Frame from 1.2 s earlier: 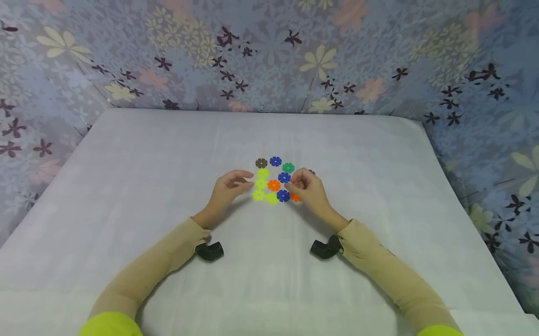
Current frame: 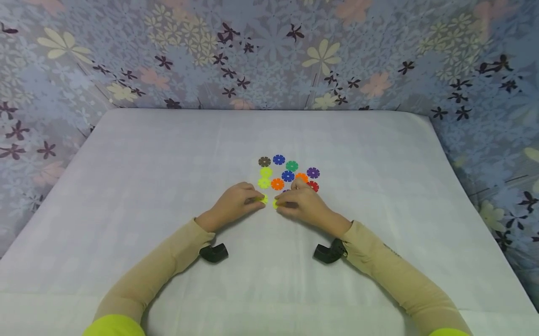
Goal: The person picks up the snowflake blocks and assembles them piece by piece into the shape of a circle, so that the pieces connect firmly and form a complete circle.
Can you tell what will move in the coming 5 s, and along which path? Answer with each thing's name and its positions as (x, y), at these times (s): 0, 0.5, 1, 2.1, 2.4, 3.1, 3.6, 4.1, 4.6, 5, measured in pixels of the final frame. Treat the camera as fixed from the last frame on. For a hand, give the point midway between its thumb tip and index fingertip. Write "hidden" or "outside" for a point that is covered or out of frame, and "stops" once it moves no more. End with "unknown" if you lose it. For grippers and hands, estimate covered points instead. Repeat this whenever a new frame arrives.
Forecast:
yellow snowflake block: (275, 203) (279, 199) (283, 184) (270, 196) (270, 196) (273, 200) (275, 191) (272, 196) stops
right hand: (283, 207) (286, 200) (292, 184) (281, 194) (281, 194) (276, 194) (278, 194) (273, 197) (271, 196) (268, 198)

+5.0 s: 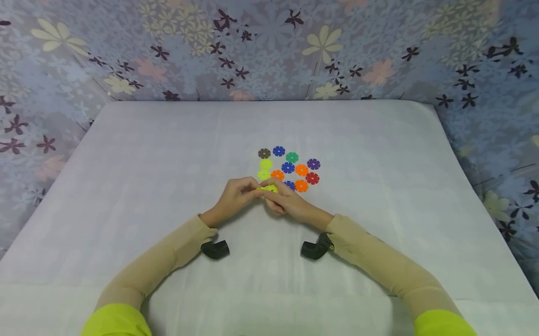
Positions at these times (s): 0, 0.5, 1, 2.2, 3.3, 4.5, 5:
yellow snowflake block: (261, 189) (260, 182) (249, 175) (250, 176) (251, 178) (247, 187) (247, 187)
yellow snowflake block: (270, 189) (269, 185) (260, 178) (261, 178) (263, 181) (258, 189) (254, 184)
yellow snowflake block: (264, 175) (264, 175) (264, 175) (271, 182) (274, 180) (268, 182) (261, 178)
left hand: (270, 194) (269, 185) (260, 178) (261, 177) (263, 180) (267, 183) (263, 179)
right hand: (268, 190) (271, 185) (274, 180) (280, 179) (284, 181) (281, 184) (276, 168)

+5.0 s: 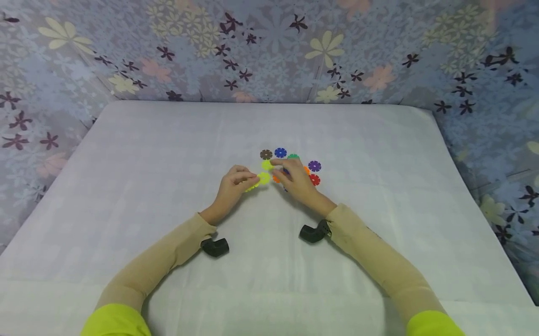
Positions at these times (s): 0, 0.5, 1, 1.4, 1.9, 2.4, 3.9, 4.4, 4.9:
yellow snowflake block: (249, 188) (251, 194) (255, 196) (254, 199) (246, 200) (252, 205) (252, 204) (251, 206) (250, 209)
yellow snowflake block: (256, 185) (256, 184) (257, 186) (258, 188) (254, 191) (257, 194) (255, 193) (255, 196) (255, 198)
yellow snowflake block: (264, 178) (263, 176) (261, 177) (263, 179) (261, 185) (262, 185) (260, 184) (261, 186) (261, 189)
yellow snowflake block: (267, 165) (272, 177) (275, 174) (274, 176) (270, 184) (269, 181) (267, 179) (268, 182) (269, 184)
blue snowflake block: hidden hidden hidden hidden hidden hidden (287, 177) (280, 180) (278, 184)
left hand: (265, 179) (264, 178) (264, 179) (266, 181) (268, 185) (267, 186) (266, 184) (268, 187) (267, 190)
right hand: (278, 170) (279, 181) (281, 176) (281, 179) (280, 186) (278, 181) (292, 179) (289, 177) (288, 183)

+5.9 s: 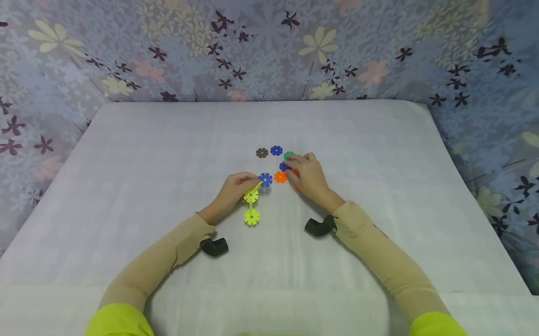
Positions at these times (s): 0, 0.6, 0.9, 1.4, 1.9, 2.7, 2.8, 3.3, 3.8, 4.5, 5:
blue snowflake block: (285, 167) (281, 172) (283, 170) (272, 177) (273, 180) (271, 175) (271, 175) (271, 180) (273, 182) (270, 175) (268, 176)
blue snowflake block: (276, 150) (276, 150) (276, 150) (276, 150) (276, 150) (276, 150) (276, 150) (276, 150) (276, 150) (276, 151) (277, 170)
right hand: (291, 166) (289, 175) (290, 171) (284, 176) (283, 184) (282, 178) (281, 178) (280, 183) (279, 186) (281, 165) (283, 172)

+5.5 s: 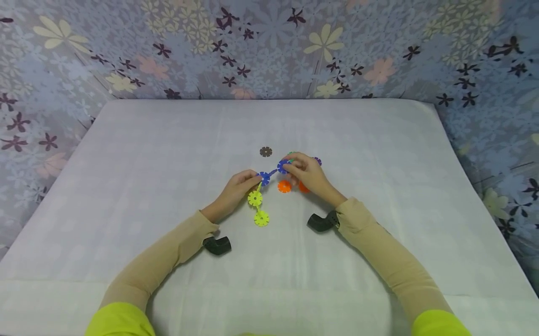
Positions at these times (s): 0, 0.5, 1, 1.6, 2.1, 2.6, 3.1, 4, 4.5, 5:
yellow snowflake block: (262, 218) (260, 221) (256, 223) (256, 224) (257, 225) (256, 221) (250, 221) (251, 223) (248, 224) (273, 232)
yellow snowflake block: (259, 209) (255, 211) (254, 213) (253, 214) (255, 214) (254, 210) (249, 210) (250, 212) (247, 212) (266, 224)
yellow snowflake block: (255, 199) (252, 201) (251, 202) (251, 203) (252, 203) (251, 199) (248, 199) (249, 201) (246, 201) (259, 216)
yellow snowflake block: (259, 188) (257, 191) (256, 192) (256, 192) (257, 193) (256, 189) (254, 189) (254, 192) (253, 192) (259, 203)
blue snowflake block: (264, 178) (264, 182) (263, 185) (263, 185) (264, 185) (263, 182) (262, 183) (262, 185) (260, 186) (259, 194)
blue snowflake block: (273, 172) (272, 178) (272, 180) (272, 181) (272, 181) (272, 179) (270, 179) (270, 181) (268, 184) (264, 185)
blue snowflake block: (284, 166) (281, 173) (281, 176) (281, 177) (281, 176) (280, 174) (280, 175) (279, 177) (277, 182) (270, 177)
right hand: (290, 164) (287, 170) (288, 175) (288, 175) (287, 174) (286, 171) (285, 171) (285, 173) (282, 178) (279, 171)

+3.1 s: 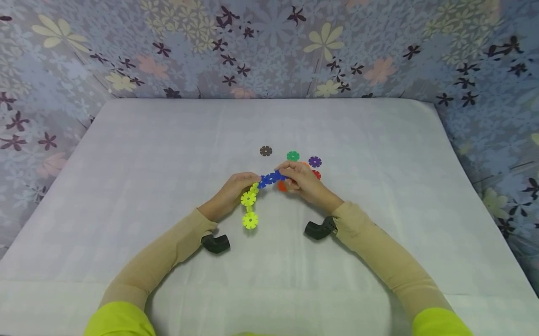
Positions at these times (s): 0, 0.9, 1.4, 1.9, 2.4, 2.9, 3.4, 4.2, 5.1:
yellow snowflake block: (250, 220) (251, 223) (248, 223) (273, 232) (278, 234) (278, 233) (281, 231) (279, 232) (285, 229)
yellow snowflake block: (249, 209) (250, 212) (247, 212) (266, 223) (269, 228) (270, 227) (272, 225) (270, 227) (276, 223)
yellow snowflake block: (248, 199) (249, 200) (246, 201) (259, 215) (261, 220) (262, 220) (263, 219) (260, 221) (266, 217)
yellow snowflake block: (254, 189) (254, 191) (253, 191) (259, 202) (259, 208) (259, 208) (260, 206) (258, 208) (263, 206)
blue snowflake block: (262, 182) (262, 185) (260, 186) (259, 193) stops
blue snowflake block: (270, 178) (270, 181) (268, 183) (264, 185) stops
blue snowflake block: (280, 175) (279, 176) (277, 181) (271, 176) (266, 179) (265, 179) (264, 178) (266, 180) (263, 176)
orange snowflake block: (283, 186) (283, 186) (283, 186) (284, 186) (284, 186) (280, 175) (278, 176) (278, 173) (271, 170)
right hand: (285, 170) (285, 173) (282, 177) (279, 170) (288, 182) (284, 179) stops

